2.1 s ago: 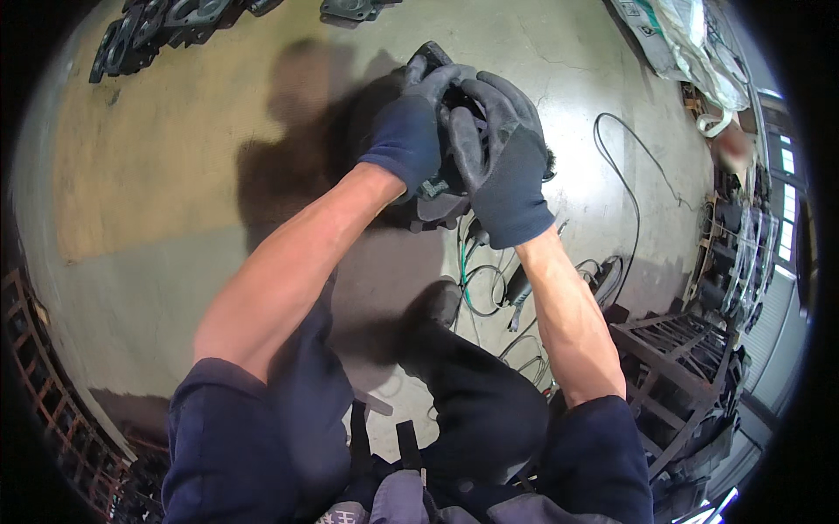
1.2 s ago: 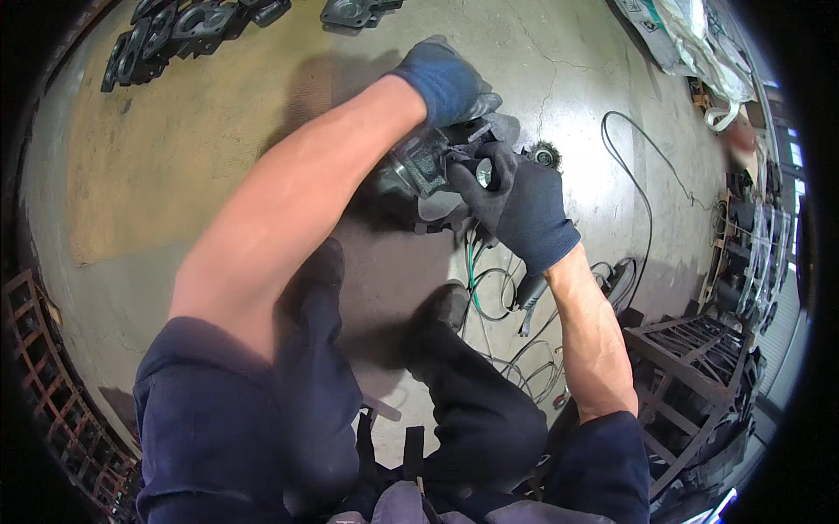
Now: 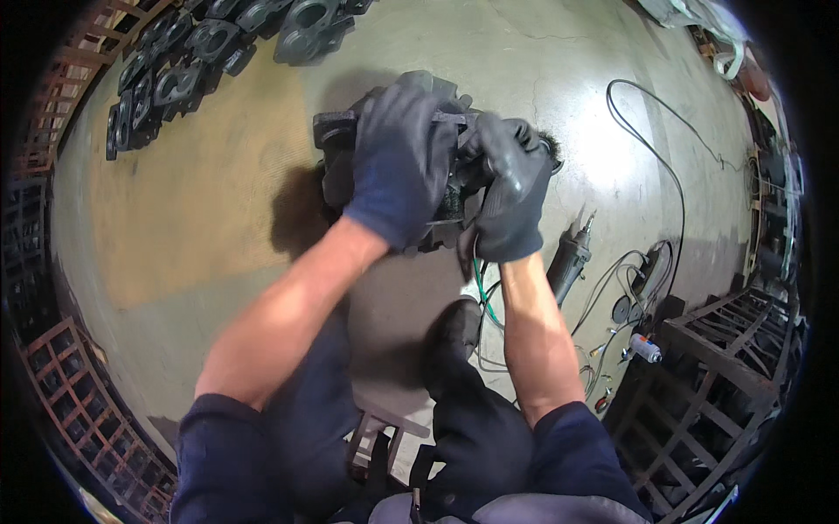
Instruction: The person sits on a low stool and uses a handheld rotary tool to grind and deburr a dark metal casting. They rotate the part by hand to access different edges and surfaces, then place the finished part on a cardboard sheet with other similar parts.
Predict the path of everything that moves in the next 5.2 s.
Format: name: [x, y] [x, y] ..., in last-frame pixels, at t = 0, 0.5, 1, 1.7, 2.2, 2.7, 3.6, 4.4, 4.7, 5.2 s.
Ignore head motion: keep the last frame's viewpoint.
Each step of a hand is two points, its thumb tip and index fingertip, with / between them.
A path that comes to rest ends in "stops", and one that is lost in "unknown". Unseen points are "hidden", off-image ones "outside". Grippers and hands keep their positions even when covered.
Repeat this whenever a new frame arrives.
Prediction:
dark flanged metal casting: [426, 177] [409, 172] [400, 173] [416, 178] [412, 176] [387, 194] [420, 157] [422, 148] [400, 144] [400, 144]
straight rotary die grinder: [569, 262] [569, 262] [569, 262] [569, 262] [569, 262] [569, 262] [573, 267] [572, 271] [603, 321] [565, 449]
small black flashlight: [485, 165] [491, 157] [484, 167] [560, 182] [544, 248] [538, 268] stops
left hand: [445, 129]/[442, 94] [457, 189]/[442, 117] [455, 184]/[443, 139] [445, 213]/[422, 145] [418, 126]/[435, 95] [417, 137]/[403, 137] [419, 101]/[414, 96] [386, 130]/[371, 108] [514, 352]/[497, 310] [604, 408]/[591, 373]
right hand: [480, 133]/[482, 133] [461, 139]/[471, 148] [439, 150]/[447, 162] [489, 154]/[500, 164] [561, 238]/[562, 245] [551, 260]/[549, 261] [557, 288]/[565, 282] [565, 268]/[568, 273] [611, 310]/[594, 297] [625, 329]/[569, 313]

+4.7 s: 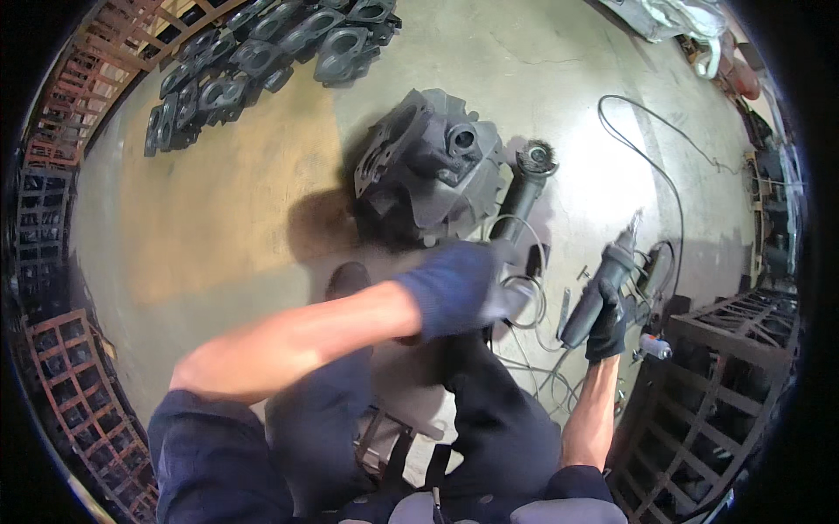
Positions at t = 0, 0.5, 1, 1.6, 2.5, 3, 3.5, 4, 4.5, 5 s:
straight rotary die grinder: [603, 286] [573, 306] [518, 229] [492, 187] [460, 163] [466, 154] [504, 190] [582, 283] [586, 246] [548, 253]
left hand: [522, 292]/[504, 264] [609, 326]/[593, 304] [580, 281]/[568, 256] [567, 237]/[563, 224] [564, 225]/[565, 220] [569, 227]/[564, 220] [584, 271]/[567, 258] [547, 282]/[542, 253] [426, 125]/[411, 113] [412, 106]/[411, 124]
right hand: [612, 284]/[596, 279] [606, 239]/[562, 245] [537, 191]/[512, 212] [519, 176]/[504, 170] [512, 164]/[499, 172] [522, 181]/[511, 172] [546, 189]/[521, 206] [566, 273]/[559, 270] [572, 243]/[577, 241] [531, 250]/[537, 248]

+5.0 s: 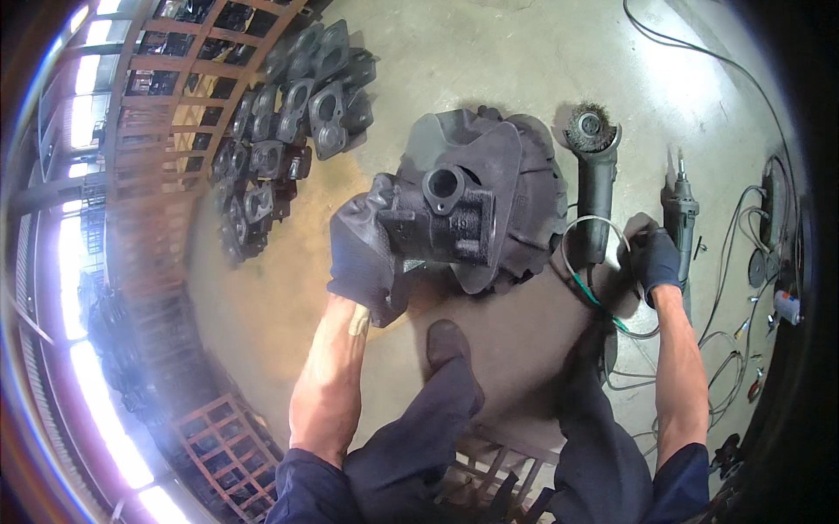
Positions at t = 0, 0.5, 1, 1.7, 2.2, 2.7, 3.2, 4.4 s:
dark flanged metal casting: [439, 216] [448, 216] [481, 204] [489, 202] [492, 205] [495, 206] [494, 216] [446, 229]
small black flashlight: [638, 246] [666, 153] [425, 162] [364, 215] [395, 192] [380, 203] hidden [654, 258]
left hand: [383, 180]/[398, 196] [392, 182]/[410, 201] [410, 177]/[424, 194] [406, 178]/[419, 179] [411, 178]/[420, 175] [415, 182]/[422, 175] [416, 181]/[425, 191] [417, 193]/[440, 190]
right hand: [632, 244]/[640, 236] [653, 161]/[661, 128] [442, 176]/[437, 118] [354, 192]/[396, 159] [376, 137]/[410, 163] [360, 168]/[390, 182] [376, 166]/[408, 182] [644, 208]/[653, 214]

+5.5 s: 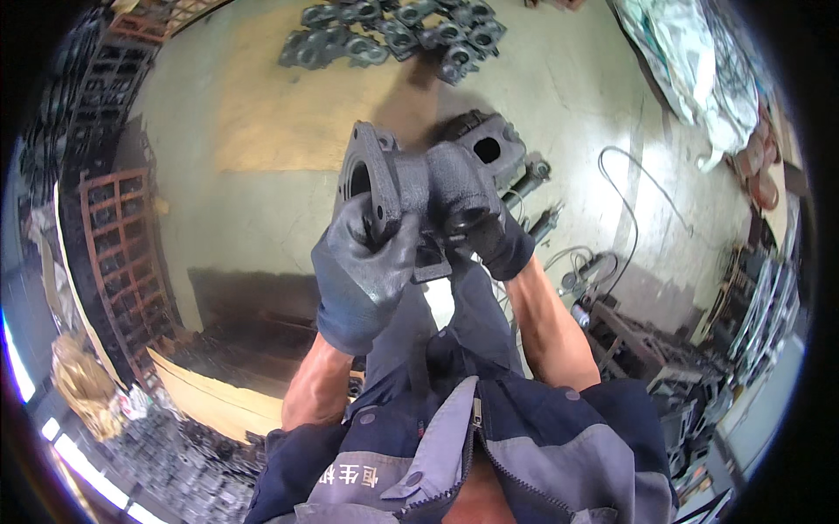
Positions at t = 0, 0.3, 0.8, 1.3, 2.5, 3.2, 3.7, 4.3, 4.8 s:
dark flanged metal casting: [419, 194] [297, 228] [130, 278] [100, 315] [146, 409] [161, 425] [174, 435] [182, 434] [207, 435]
left hand: [410, 219]/[392, 204] [267, 254]/[265, 243] [145, 277]/[135, 260] [115, 282]/[109, 288] [159, 398]/[162, 404] [182, 422]/[182, 419] [155, 435]/[159, 437] [178, 431]/[186, 438] [214, 433]/[219, 433]
right hand: [440, 217]/[430, 183] [358, 212]/[347, 194] [151, 230]/[163, 224] [93, 275]/[96, 267] [123, 392]/[130, 393] [147, 417]/[150, 418] [178, 412]/[184, 410] [183, 419]/[191, 422] [197, 426]/[198, 422]

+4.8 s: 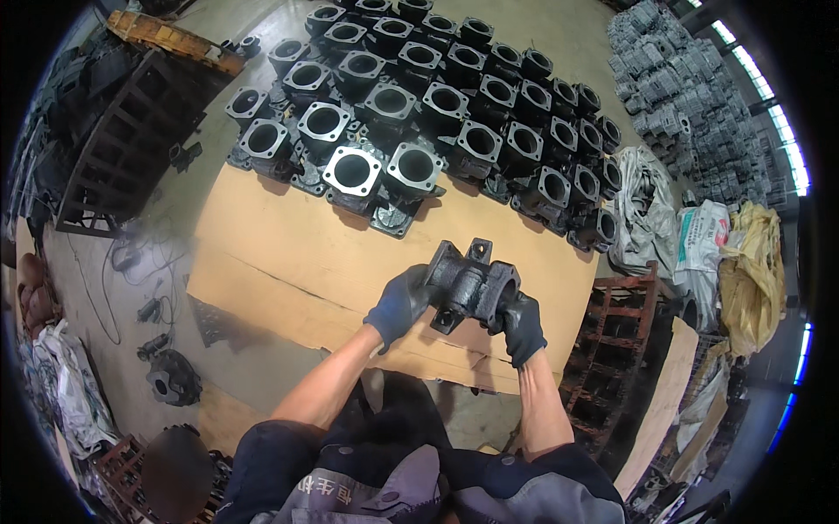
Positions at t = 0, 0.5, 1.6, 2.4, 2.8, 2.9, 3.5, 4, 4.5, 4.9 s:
dark flanged metal casting: [468, 286] [465, 257] [455, 218] [455, 219] [467, 208] [467, 208] hidden hidden hidden hidden
left hand: [436, 290]/[437, 277] [450, 284]/[447, 272] [450, 224]/[441, 226] [453, 229]/[441, 226] [299, 295]/[292, 285] [254, 365]/[249, 363] [373, 503]/[382, 505] [262, 510]/[268, 509] [248, 503]/[254, 507] [252, 485]/[262, 492]
right hand: [496, 298]/[490, 302] [478, 258]/[481, 257] [464, 204]/[464, 205] [464, 207]/[463, 207] [462, 221]/[466, 206] [451, 253]/[454, 240] [274, 369]/[271, 359] [227, 407]/[226, 397] [181, 434]/[180, 429] [218, 456]/[213, 446]

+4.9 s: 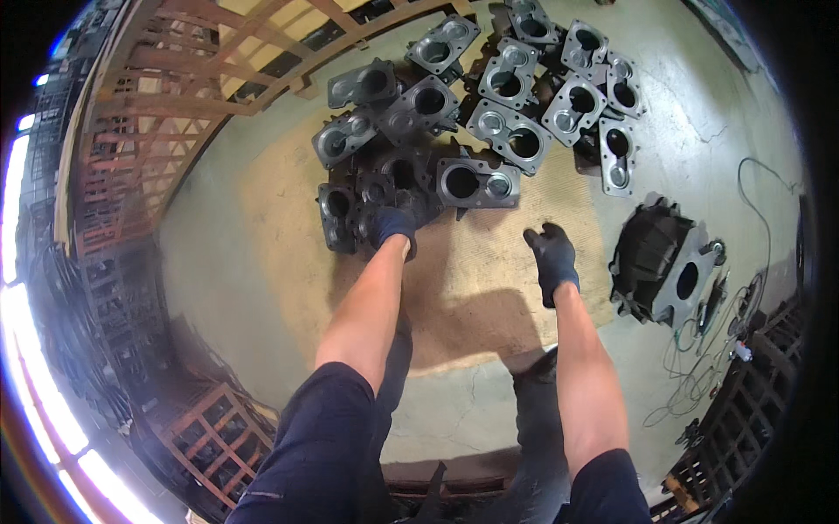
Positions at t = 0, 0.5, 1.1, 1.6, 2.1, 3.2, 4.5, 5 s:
dark flanged metal casting: [477, 183] [474, 191] [592, 278] [596, 283] stops
dark flanged metal casting: [376, 206] [382, 198] [393, 200] [402, 220] [412, 226] [514, 257] stops
dark flanged metal casting: [409, 182] [409, 182] [409, 182] [409, 182] [444, 207] [552, 249] stops
dark flanged metal casting: [338, 216] [338, 216] [338, 216] [338, 216] [338, 216] [354, 195] [718, 349] [703, 301]
low folding stool with backrest: [592, 459] [592, 459] [592, 459] [592, 459] [592, 459] [592, 459] [593, 446] [554, 437]
left hand: [412, 194]/[383, 187] [435, 188]/[405, 163] [431, 203]/[403, 182] [426, 221]/[397, 220] [431, 248]/[416, 228] [376, 201]/[368, 187] [707, 335]/[716, 314] [691, 284]/[695, 276]
right hand: [529, 234]/[549, 226] [500, 208]/[494, 215] [608, 290]/[604, 296] [555, 253]/[569, 241] [468, 223]/[466, 224] [511, 322]/[504, 323] [617, 486]/[618, 481] [609, 461]/[605, 459]

